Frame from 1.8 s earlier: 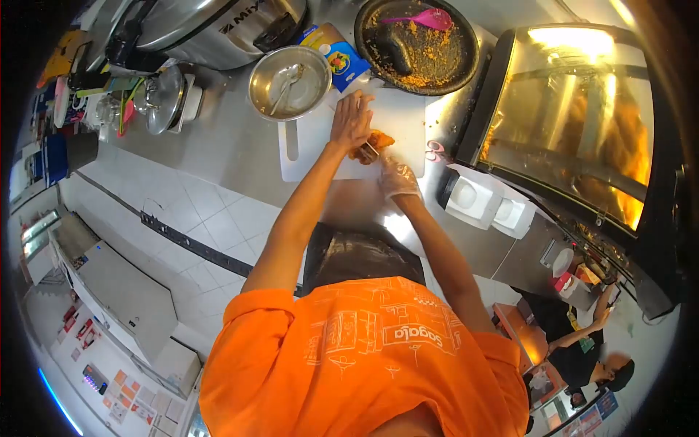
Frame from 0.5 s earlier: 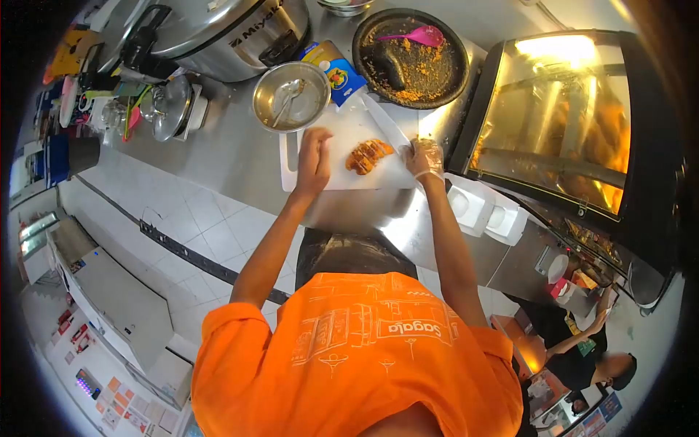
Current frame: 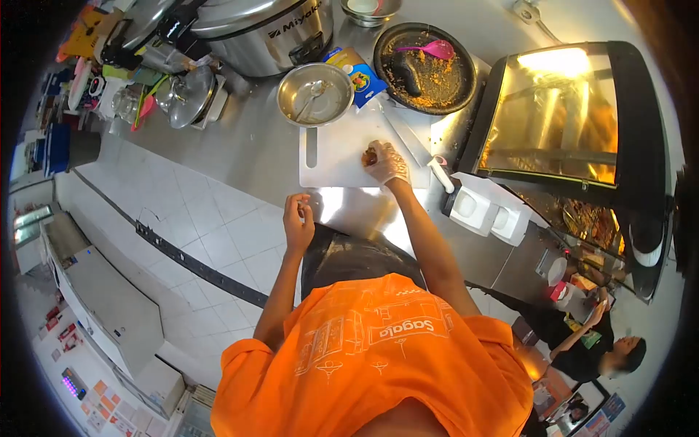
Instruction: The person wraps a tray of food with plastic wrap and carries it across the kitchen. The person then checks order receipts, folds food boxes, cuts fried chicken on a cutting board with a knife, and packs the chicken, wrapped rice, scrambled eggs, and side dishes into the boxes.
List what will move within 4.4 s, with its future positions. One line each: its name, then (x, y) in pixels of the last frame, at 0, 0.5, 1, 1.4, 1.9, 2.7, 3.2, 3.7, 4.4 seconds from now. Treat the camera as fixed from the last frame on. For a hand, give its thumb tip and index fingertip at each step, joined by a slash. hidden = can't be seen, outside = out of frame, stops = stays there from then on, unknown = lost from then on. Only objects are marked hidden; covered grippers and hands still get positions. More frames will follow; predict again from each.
left hand: (307, 202)/(307, 194) (299, 201)/(301, 193) (287, 219)/(288, 210) (286, 219)/(287, 210) (284, 221)/(286, 212) (285, 217)/(287, 209) (285, 216)/(286, 209) (286, 209)/(287, 200) (287, 205)/(288, 198)
right hand: (367, 158)/(371, 147) (376, 168)/(382, 151) (369, 180)/(370, 168) (369, 175)/(368, 170) (369, 169)/(371, 171) (370, 167)/(371, 164) (371, 162)/(368, 166) (386, 156)/(383, 154) (379, 158)/(379, 153)

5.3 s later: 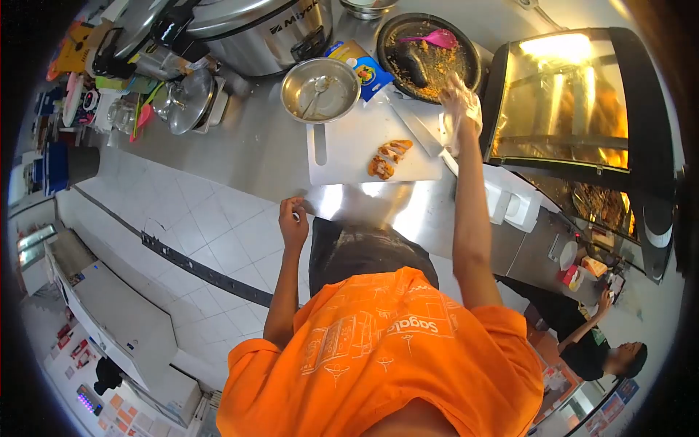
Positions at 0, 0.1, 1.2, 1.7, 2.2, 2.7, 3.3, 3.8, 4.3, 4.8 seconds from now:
fried chicken fillet: (388, 158) (388, 158) (479, 203) (495, 197) stops
fried chicken fillet: hidden hidden hidden hidden hidden hidden hidden (564, 227) (393, 157) (395, 156)
left hand: (301, 205)/(301, 197) (298, 205)/(298, 197) (318, 208)/(322, 200) (361, 250)/(363, 243) (371, 274)/(373, 268) (364, 287)/(365, 281) (355, 291)/(354, 285) (344, 268)/(344, 261) (296, 255)/(296, 248) (311, 193)/(313, 189)
right hand: (450, 87)/(446, 79) (451, 83)/(447, 72) (481, 202)/(489, 198) (508, 208)/(513, 195) (624, 156)/(633, 149) (624, 149)/(630, 142) (625, 168)/(633, 161) (568, 248)/(585, 232) (410, 156)/(409, 136) (433, 161)/(435, 155)

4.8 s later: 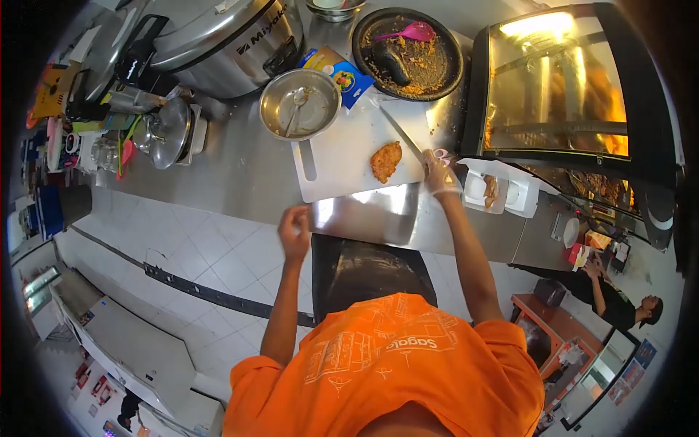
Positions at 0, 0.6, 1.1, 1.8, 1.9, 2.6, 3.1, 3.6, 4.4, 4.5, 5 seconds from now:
white-handled kitchen knife: (413, 144) (385, 169) (391, 155) (399, 143) (408, 135) (435, 144) stops
fried chicken fillet: (386, 161) (386, 161) (386, 161) (386, 161) (386, 161) (376, 157) (499, 212) (528, 203) stops
sliding glass warmer door: hidden hidden hidden hidden hidden hidden (618, 216) (618, 215) (567, 158) (565, 150) (565, 150)
left hand: (304, 213)/(306, 209) (376, 128)/(380, 112) (386, 117)/(386, 102) (393, 108)/(392, 96) (385, 100)/(382, 87) (337, 192)/(338, 180) (386, 220)/(389, 210) (452, 248)/(453, 241) (495, 252)/(503, 244) (492, 254)/(501, 242) (489, 208)/(485, 182)
right hand: (425, 161)/(426, 155) (400, 187)/(399, 177) (407, 182)/(406, 166) (416, 164)/(413, 152) (424, 154)/(422, 145) (372, 159)/(373, 148) (500, 219)/(502, 206) (583, 212)/(591, 208) (544, 192)/(567, 177) (534, 190)/(559, 174) (494, 192)/(519, 182)

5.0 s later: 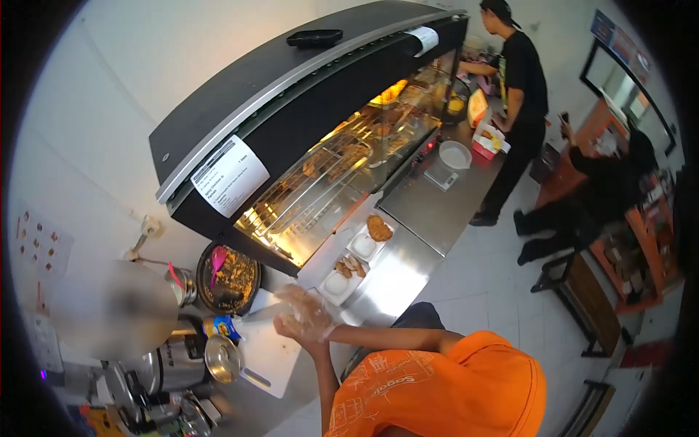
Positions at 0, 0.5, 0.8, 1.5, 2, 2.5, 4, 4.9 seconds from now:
fried chicken fillet: (351, 267) (351, 267) (351, 267) (351, 267) (415, 224) (437, 183) stops
fried chicken fillet: (379, 228) (379, 228) (379, 228) (391, 227) (438, 201) (450, 183) stops
white paper food box: (341, 277) (341, 277) (341, 277) (352, 273) (401, 239) stops
white paper food box: (370, 238) (370, 238) (370, 238) (378, 238) (426, 212) (428, 193) stops
white wrapped rice ball: (335, 284) (335, 284) (335, 284) (335, 284) (392, 247) (404, 220) hidden hidden
white wrapped rice ball: (364, 246) (364, 246) (364, 246) (372, 245) (421, 217) (461, 145) hidden (397, 237)
paper order receipt: (424, 39) (424, 39) (424, 39) (424, 39) (424, 39) (424, 39) (464, 116) (414, 316)
left hand: (312, 310)/(282, 311) (265, 305)/(256, 303) (234, 295)/(223, 289) (338, 282)/(330, 285) (383, 251)/(378, 250) (394, 251)/(397, 243) (434, 162)/(417, 158) (384, 334)/(366, 323)
right hand: (285, 313)/(287, 286) (291, 337)/(277, 318) (361, 304)/(355, 297) (402, 222)/(394, 215) (443, 191)/(443, 190) (469, 61)/(453, 62) (420, 207)/(411, 204) (407, 240)/(386, 228)

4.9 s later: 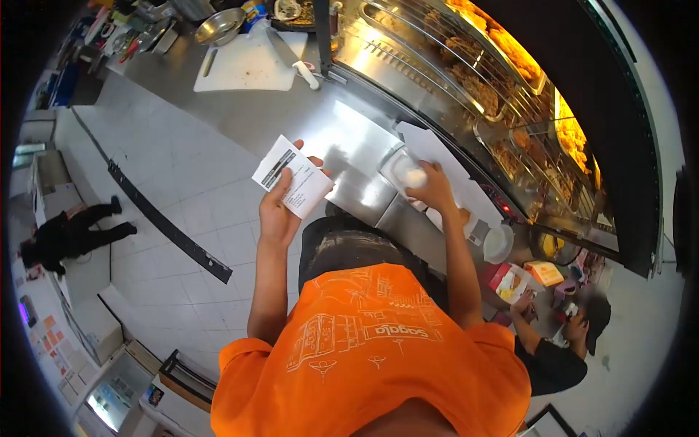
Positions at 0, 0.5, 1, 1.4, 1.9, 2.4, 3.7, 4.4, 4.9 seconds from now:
white wrapped rice ball: hidden hidden (370, 182) (411, 186) (366, 173) (310, 125) outside hidden hidden
white wrapped rice ball: (413, 176) (391, 169) (405, 177) (420, 186) (381, 166) (322, 119) outside hidden hidden
paper order receipt: (292, 177) (396, 248) (465, 312) (368, 280) (242, 225) (155, 65) outside outside outside
left hand: (287, 165)/(300, 143) (286, 220)/(286, 195) (334, 227)/(336, 195) (293, 219)/(297, 189) (262, 199)/(252, 184) (178, 66)/(176, 54) unknown
right hand: (410, 187)/(421, 162) (393, 182)/(391, 155) (381, 203)/(371, 179) (411, 198)/(416, 171) (385, 159)/(367, 154) (323, 110)/(308, 107) outside (221, 11)/(223, 13) (185, 17)/(186, 15)

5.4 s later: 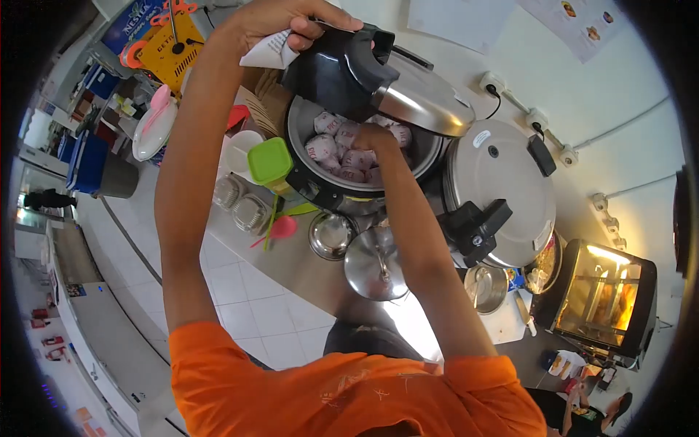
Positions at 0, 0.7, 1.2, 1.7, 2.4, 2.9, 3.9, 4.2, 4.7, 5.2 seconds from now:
paper order receipt: (270, 50) (282, 53) (261, 113) (258, 150) (258, 332) (252, 373) (260, 366) (272, 384) (349, 430) (436, 400)
steel rice cooker lid: (404, 90) (406, 92) (281, 91) stops
rice ball in red-printed wrapper: hidden hidden (394, 307) (412, 343) (329, 344) (306, 344) (287, 364) (288, 414) outside (427, 430)
rice ball in red-printed wrapper: hidden hidden (377, 305) (299, 297) (299, 297) (299, 297) (276, 349) (288, 399) outside (452, 425)
left hand: (347, 26)/(345, 30) (354, 38)/(354, 40) (284, 124)/(288, 103) (278, 151)/(275, 126) (255, 324)/(264, 311) (250, 362)/(252, 355) (260, 359)/(263, 359) (280, 398)/(279, 387) (356, 436)/(359, 432) (439, 401)/(448, 396)
right hand: (350, 143)/(361, 137) (323, 133)/(335, 121) (410, 289)/(387, 285) (422, 337)/(412, 330) (334, 343)/(332, 327) (300, 331)/(300, 330) (279, 349)/(282, 345) (294, 403)/(294, 389) outside/(358, 422) (453, 425)/(446, 416)

